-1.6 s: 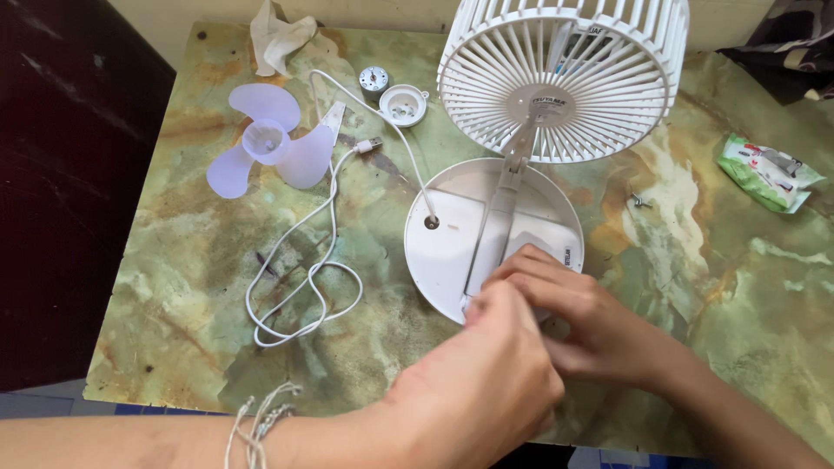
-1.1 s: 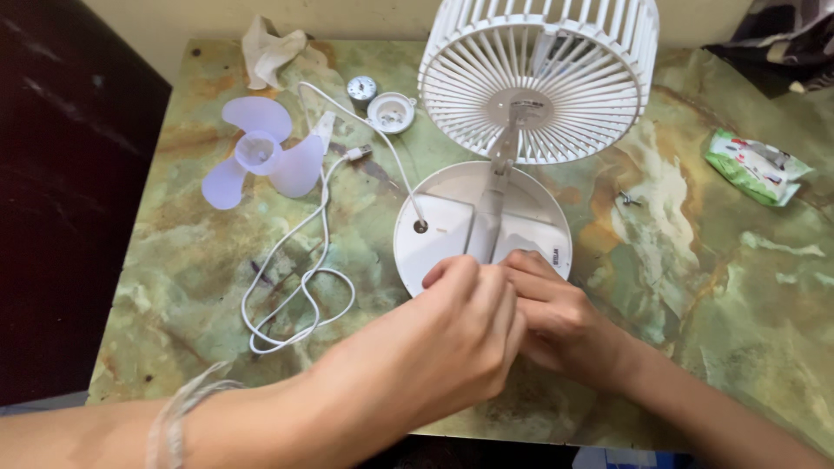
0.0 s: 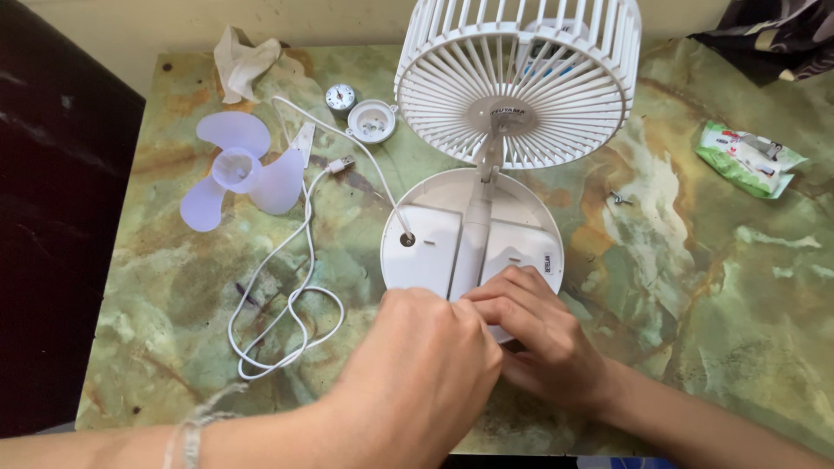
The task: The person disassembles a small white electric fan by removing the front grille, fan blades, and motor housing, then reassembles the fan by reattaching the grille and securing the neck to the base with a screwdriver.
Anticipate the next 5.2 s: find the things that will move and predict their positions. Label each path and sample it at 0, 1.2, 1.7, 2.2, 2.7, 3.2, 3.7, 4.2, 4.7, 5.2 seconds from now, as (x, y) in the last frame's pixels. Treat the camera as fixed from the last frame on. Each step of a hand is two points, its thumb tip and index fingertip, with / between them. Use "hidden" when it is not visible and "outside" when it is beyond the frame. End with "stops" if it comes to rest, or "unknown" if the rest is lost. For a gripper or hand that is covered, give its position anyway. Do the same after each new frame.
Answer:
left hand: (440, 383)/(427, 371) (440, 373)/(418, 335) (431, 387)/(418, 349) (439, 403)/(411, 343) (455, 383)/(422, 353) (454, 388)/(407, 372) (426, 361)/(429, 326) (437, 353)/(455, 324) (416, 371)/(442, 354) (442, 363)/(442, 347)
right hand: (474, 340)/(473, 309) (471, 335)/(473, 304) (485, 335)/(455, 294) (477, 352)/(456, 308) (469, 357)/(449, 321) (479, 358)/(455, 326) (479, 338)/(471, 309) (470, 340)/(469, 311) (471, 343)/(464, 303) (463, 349)/(461, 311)

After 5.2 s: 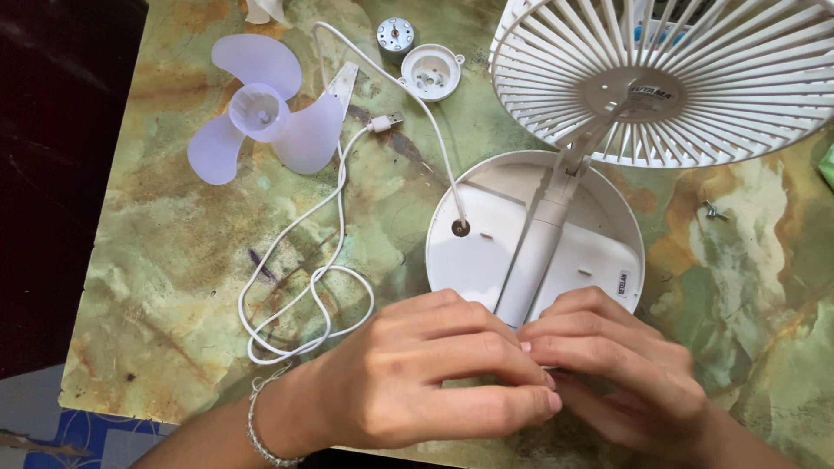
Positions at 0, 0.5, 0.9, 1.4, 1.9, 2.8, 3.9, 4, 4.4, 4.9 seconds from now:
small black-handled screwdriver: hidden hidden hidden hidden hidden hidden (546, 418) (540, 407) (574, 382) (621, 347)
left hand: (524, 419)/(531, 404) (523, 414)/(513, 407) (490, 417)/(513, 395) (511, 393)/(492, 356) (489, 383)/(452, 378) (511, 400)/(489, 357) (526, 419)/(529, 390) (542, 419)/(538, 391) (521, 401)/(542, 377) (486, 380)/(517, 290)
right hand: (527, 380)/(539, 340) (511, 375)/(521, 347) (523, 355)/(519, 338) (534, 364)/(528, 336) (523, 356)/(525, 325) (538, 364)/(540, 337) (521, 379)/(526, 343) (513, 380)/(527, 348) (519, 364)/(518, 338) (582, 358)/(636, 316)

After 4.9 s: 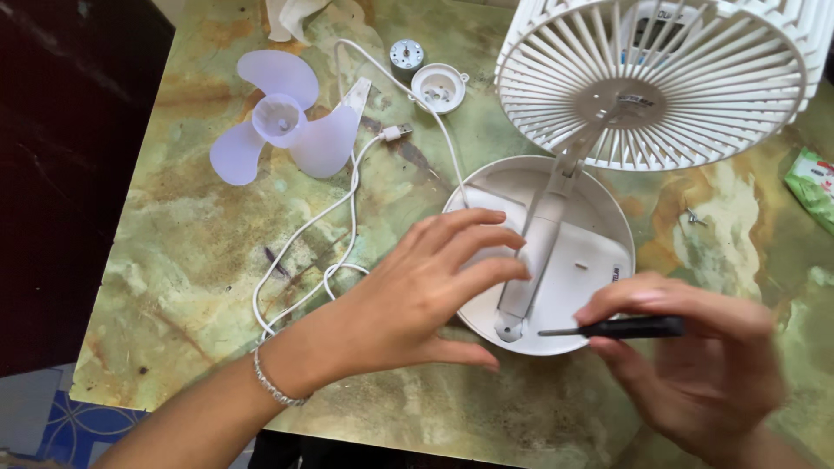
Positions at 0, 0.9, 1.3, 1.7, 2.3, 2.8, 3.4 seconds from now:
small black-handled screwdriver: (618, 328) (538, 341) (536, 354) (534, 351) (517, 355) hidden hidden
left hand: (491, 367)/(522, 278) (473, 332)/(511, 287) (481, 314)/(509, 288) (479, 315)/(510, 288) (481, 353)/(521, 300) (522, 394)/(580, 391) (544, 394)/(549, 388)
right hand: (581, 342)/(631, 298) (542, 366)/(564, 328) (566, 388)/(535, 341) (549, 370)/(523, 335) (534, 367)/(521, 351) (541, 369)/(550, 334) (551, 358)/(556, 341)

